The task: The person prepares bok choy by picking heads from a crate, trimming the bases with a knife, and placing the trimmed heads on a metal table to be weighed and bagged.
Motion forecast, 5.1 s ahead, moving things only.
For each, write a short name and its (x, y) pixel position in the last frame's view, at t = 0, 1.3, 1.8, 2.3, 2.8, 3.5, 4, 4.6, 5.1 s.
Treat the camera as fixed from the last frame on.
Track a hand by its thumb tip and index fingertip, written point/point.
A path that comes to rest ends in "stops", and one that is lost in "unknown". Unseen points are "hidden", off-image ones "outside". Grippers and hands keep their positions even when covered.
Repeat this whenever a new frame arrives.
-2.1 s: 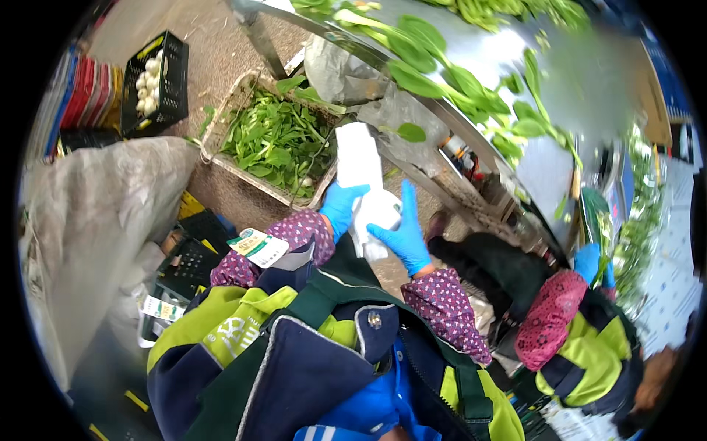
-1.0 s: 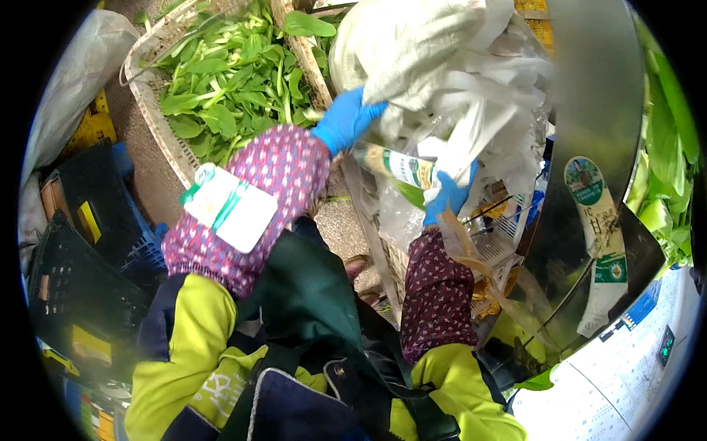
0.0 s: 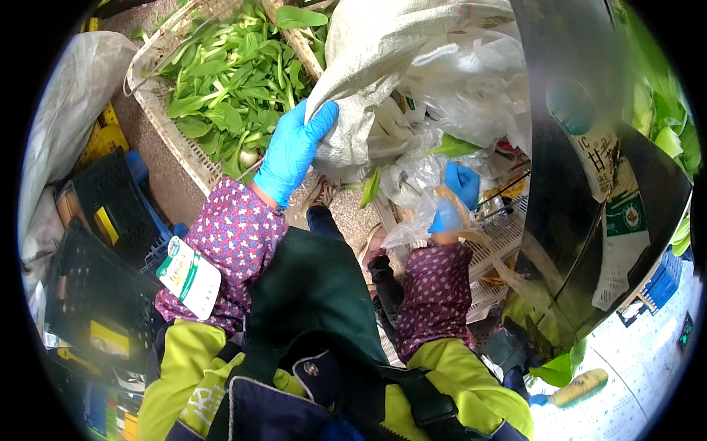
white woven sack: (376, 75) (362, 93) (358, 105) (371, 141) (409, 121) (419, 200) (419, 200) hidden hidden
loose green leaf: (454, 147) (385, 194) hidden hidden hidden hidden hidden hidden hidden
crumpled clear plastic bag: (418, 198) (427, 213) (421, 203) hidden hidden hidden hidden hidden hidden
left hand: (332, 106)/(338, 99) (331, 157)/(332, 143) (327, 178)/(332, 160) (352, 260)/(361, 235) (369, 72)/(382, 62) unknown
right hand: (451, 162)/(449, 169) (359, 208)/(361, 201) (401, 223)/(402, 221) (477, 187)/(478, 174) (386, 243)/(388, 233) (453, 359)/(468, 346) (644, 249)/(672, 243) (659, 287)/(677, 271) (570, 292)/(576, 272)

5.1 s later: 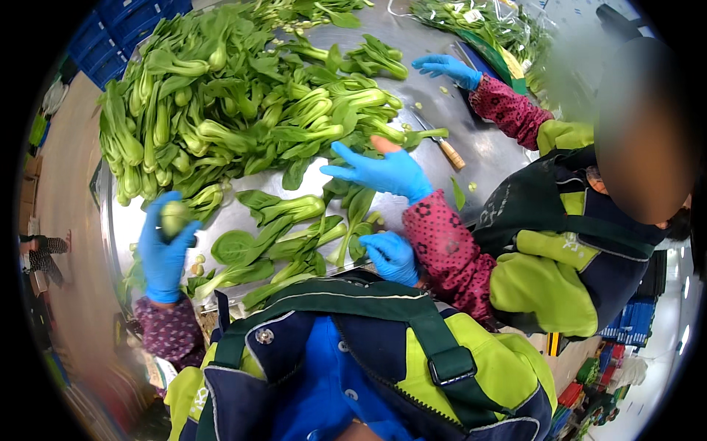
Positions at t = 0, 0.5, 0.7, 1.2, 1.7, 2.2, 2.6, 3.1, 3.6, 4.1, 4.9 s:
knife with wooden handle: (444, 144) (444, 144) (425, 144) (421, 204) (356, 241) (363, 218) (309, 187) (301, 142) (292, 148) (309, 169) (297, 114)
bunch of bok choy: (173, 217) (312, 189) (324, 192) (294, 196) (322, 212) (309, 239) (312, 213) (271, 201) (291, 193) (272, 198) (252, 183)
left hand: (190, 225)/(175, 196) (315, 198)/(302, 170) (325, 187)/(318, 163) (268, 169)/(292, 159) (334, 214)/(322, 189) (319, 247)/(309, 218) (315, 226)/(307, 205) (299, 214)/(289, 198) (305, 191)/(291, 165) (300, 200)/(282, 187) (287, 196)/(266, 176)
right hand: (376, 137)/(338, 147) (430, 152)/(438, 145) (426, 157)/(432, 150) (438, 208)/(443, 201) (365, 206)/(364, 189) (354, 203)/(355, 197) (319, 222)/(316, 199) (300, 160)/(302, 136) (314, 186)/(307, 169) (332, 178)/(327, 165) (327, 133)/(327, 122)

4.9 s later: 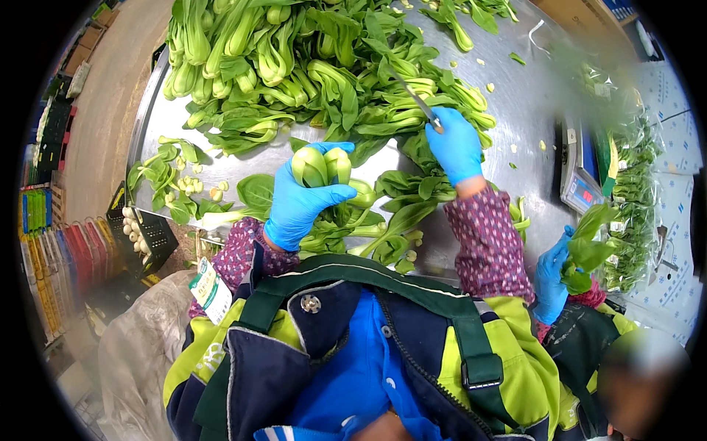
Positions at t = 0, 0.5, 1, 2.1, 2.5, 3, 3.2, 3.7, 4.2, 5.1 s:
knife with wooden handle: (422, 107) (430, 133) (385, 190) (479, 170) (444, 204) (428, 202) (419, 195) (424, 205) (431, 166) (365, 187)
bunch of bok choy: (321, 168) (374, 176) (336, 193) (326, 191) (381, 222) (348, 224) (335, 219) (328, 242) (335, 214) (212, 158)
left hand: (355, 188)/(341, 150) (381, 197)/(386, 142) (352, 213)/(358, 176) (337, 204)/(345, 173) (375, 234)/(404, 204) (359, 244)/(374, 200) (350, 247)/(367, 201) (319, 280)/(362, 228) (333, 251)/(353, 200) (215, 171)/(201, 123)
right hand: (428, 128)/(433, 116) (397, 186)/(410, 152) (413, 203)/(405, 182) (463, 186)/(471, 179) (422, 204)/(428, 177) (418, 210)/(411, 192) (413, 206)/(404, 194) (420, 208)/(414, 200) (407, 205)/(422, 189) (364, 198)/(370, 178)

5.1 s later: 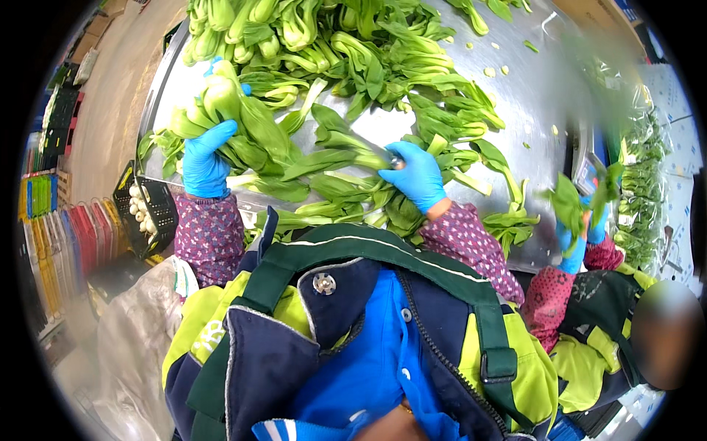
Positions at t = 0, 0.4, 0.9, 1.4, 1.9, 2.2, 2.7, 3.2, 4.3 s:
knife with wooden handle: (387, 155) (433, 115) (399, 174) (434, 174) (433, 143) (481, 125) (495, 130) (540, 210) (479, 119)
bunch of bok choy: (230, 116) (349, 165) (367, 187) (373, 189) (375, 183) (348, 161) (422, 148) (549, 113) (542, 130)
left hand: (233, 128)/(220, 82) (351, 199)/(365, 126) (360, 221)/(376, 169) (362, 229)/(379, 178) (369, 220)/(389, 165) (335, 184)/(337, 122) (432, 187)/(439, 109) (543, 129)/(572, 105) (379, 149)/(383, 140)
right hand: (385, 166)/(392, 146) (405, 152)/(418, 146) (424, 192)/(417, 164) (441, 182)/(435, 166) (406, 184)/(418, 159) (447, 151)/(462, 136) (452, 147)/(455, 126) (516, 208)/(518, 199) (470, 128)/(471, 118)

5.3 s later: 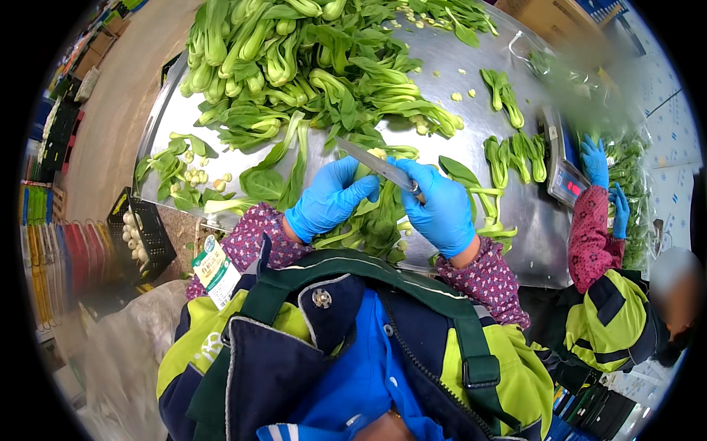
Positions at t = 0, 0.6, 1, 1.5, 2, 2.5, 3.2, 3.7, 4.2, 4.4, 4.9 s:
knife with wooden handle: (387, 171) (436, 162) (422, 126) (386, 176) (406, 153) (428, 137) (457, 130) (418, 154) (414, 154) (392, 165) (427, 168)
bunch of bok choy: (374, 168) (328, 163) (298, 163) (359, 174) (363, 175) (322, 149) (337, 152) (368, 156) (364, 172) (357, 165) (365, 161)
left hand: (376, 182)/(380, 169) (336, 172)/(337, 147) (326, 161)/(326, 139) (377, 187)/(371, 162) (376, 192)/(372, 155) (341, 146)/(329, 104) (357, 158)/(360, 142) (383, 175)/(379, 148) (381, 186)/(382, 150) (379, 176)/(377, 141) (379, 178)/(379, 135)
right hand: (406, 191)/(401, 164) (422, 165)/(423, 156) (408, 163)/(414, 146) (402, 193)/(400, 164) (385, 189)/(386, 166) (396, 161)/(395, 156) (443, 130)/(451, 127) (417, 174)/(421, 149) (421, 172)/(420, 156) (410, 179)/(409, 162) (404, 170)/(410, 162)

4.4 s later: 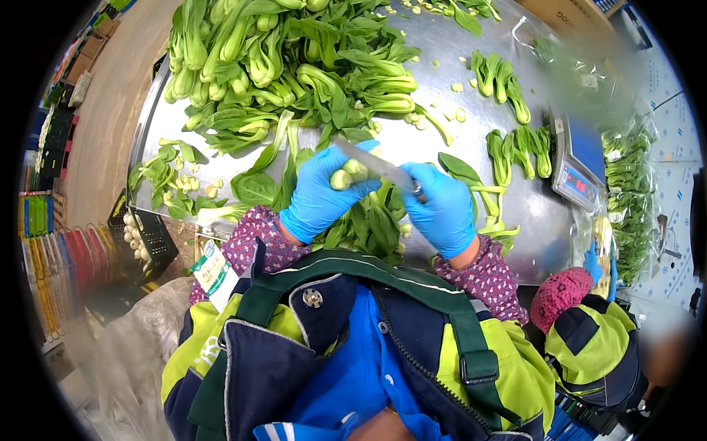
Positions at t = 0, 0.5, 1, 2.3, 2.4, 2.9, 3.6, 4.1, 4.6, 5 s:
knife with wooden handle: (389, 173) (426, 174) (462, 106) (417, 178) (416, 168) (417, 126) (399, 131) (392, 149) (409, 179) (406, 130)
bunch of bok choy: (351, 174) (359, 170) (310, 154) (329, 188) (322, 182) (287, 145) (361, 176) (348, 186) (339, 206) (336, 190)
left hand: (375, 186)/(372, 148) (375, 187)/(374, 143) (339, 162)/(331, 135) (350, 207)/(357, 180) (349, 196)/(354, 169) (311, 154)/(309, 133) (358, 186)/(361, 172) (360, 216)/(361, 186) (351, 226)/(352, 201) (343, 206)/(340, 183)
right hand: (407, 187)/(407, 169) (401, 177)/(408, 167) (446, 128)/(456, 120) (417, 183)/(408, 170) (412, 184)/(404, 174) (418, 134)/(416, 116) (391, 160)/(391, 148) (400, 170)/(399, 149) (401, 182)/(401, 168) (379, 172)/(382, 154)

